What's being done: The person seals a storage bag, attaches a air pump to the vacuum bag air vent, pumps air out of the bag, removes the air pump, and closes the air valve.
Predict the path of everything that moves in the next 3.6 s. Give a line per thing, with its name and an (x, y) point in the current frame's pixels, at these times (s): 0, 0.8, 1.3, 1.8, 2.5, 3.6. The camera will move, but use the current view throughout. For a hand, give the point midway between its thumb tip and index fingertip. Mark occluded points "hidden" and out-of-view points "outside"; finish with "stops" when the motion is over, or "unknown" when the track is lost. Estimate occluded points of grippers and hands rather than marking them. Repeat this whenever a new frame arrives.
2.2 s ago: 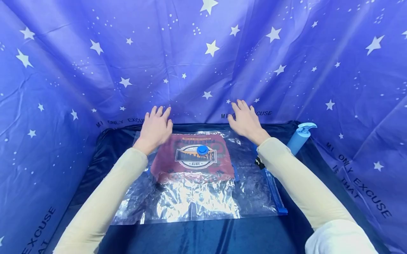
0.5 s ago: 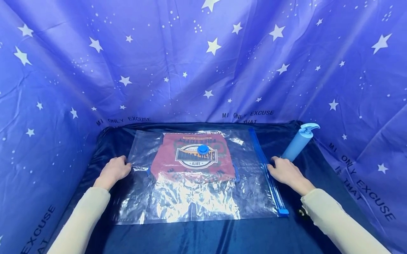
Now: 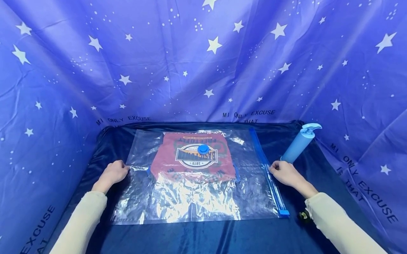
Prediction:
clear vacuum storage bag with red shirt inside: (198, 171) (196, 171) (195, 172) (193, 172) (191, 171) (181, 169)
small blue zipper slider clip: (284, 212) (283, 211) (281, 212) (278, 213) (276, 211) (264, 208)
left hand: (130, 169) (129, 169) (128, 170) (126, 170) (123, 172) (113, 175)
right hand: (276, 171) (274, 170) (276, 175) (273, 175) (272, 178) (261, 179)

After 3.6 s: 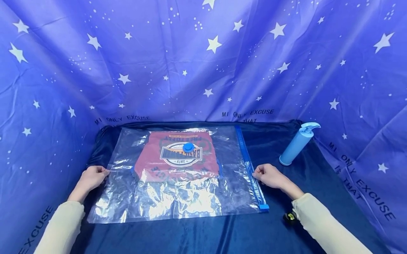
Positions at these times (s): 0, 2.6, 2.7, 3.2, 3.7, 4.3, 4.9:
clear vacuum storage bag with red shirt inside: (181, 169) (164, 167) stops
small blue zipper slider clip: (264, 207) (242, 204) (242, 204) (241, 198) (233, 186) (219, 169) (218, 167)
left hand: (112, 175) (102, 165) (111, 163) (176, 168) (213, 184) (221, 176) (220, 171)
right hand: (260, 178) (245, 188) (245, 187) (242, 181) (237, 167) (226, 161) (222, 168)

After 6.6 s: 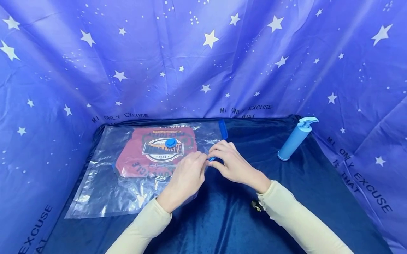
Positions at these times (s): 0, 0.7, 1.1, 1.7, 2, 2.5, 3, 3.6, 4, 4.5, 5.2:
small blue zipper slider clip: (212, 159) (215, 157) (216, 156) (216, 155) (220, 151) (220, 151) (220, 150) (223, 146) (224, 146) (224, 141) (226, 138)
right hand: (213, 162) (217, 159) (217, 159) (217, 158) (221, 154) (222, 154) (221, 153) (225, 148) (225, 149) (226, 144) (228, 140)

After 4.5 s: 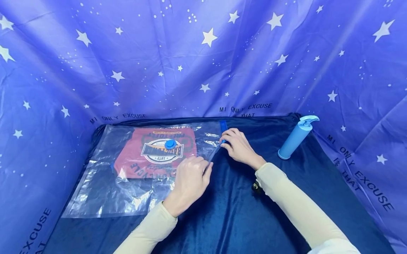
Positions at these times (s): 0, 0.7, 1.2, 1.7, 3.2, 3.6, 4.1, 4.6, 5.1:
clear vacuum storage bag with red shirt inside: (158, 165) (158, 165) (158, 165) (158, 165) (157, 165) (158, 165) (163, 167) (165, 168) (166, 168)
small blue zipper slider clip: (224, 141) (226, 137) (225, 132) (226, 128) (226, 121) (228, 121) (227, 124) stops
left hand: (215, 167) (217, 166) (215, 167) (213, 167) (212, 169) (217, 166) (238, 169) (248, 181) (252, 196)
right hand: (226, 144) (228, 140) (228, 135) (229, 130) (229, 124) (234, 120) (234, 134) (237, 145) (239, 150)

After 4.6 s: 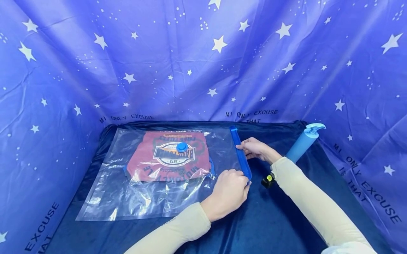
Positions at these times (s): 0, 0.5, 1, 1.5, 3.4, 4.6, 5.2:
clear vacuum storage bag with red shirt inside: (171, 169) (172, 169) (172, 169) (172, 169) (175, 169) (180, 170) (185, 170)
small blue zipper slider clip: (233, 128) (233, 128) (233, 128) (233, 128) (235, 131) (238, 131) (242, 131)
left hand: (254, 185) (256, 201) (245, 203) (180, 169) unknown
right hand: (242, 149) (245, 154) (248, 156) (248, 160) (250, 163) (255, 165) (259, 164)

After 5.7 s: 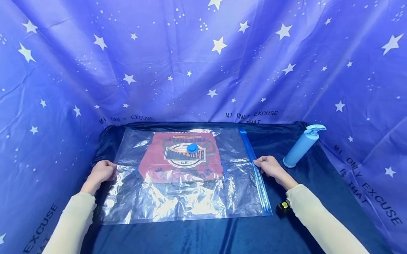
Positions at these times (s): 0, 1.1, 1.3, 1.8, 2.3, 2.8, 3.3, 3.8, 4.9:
clear vacuum storage bag with red shirt inside: (185, 170) (191, 170) (194, 170) (195, 170) (198, 170) (204, 170) stops
small blue zipper slider clip: (243, 132) (248, 132) (250, 132) (251, 132) (254, 132) (259, 132) stops
left hand: (119, 168) (125, 168) (128, 168) (128, 169) (132, 169) (138, 168) stops
right hand: (260, 164) (266, 165) (268, 165) (270, 165) (274, 166) (280, 166) (281, 166) (270, 157) (212, 150)

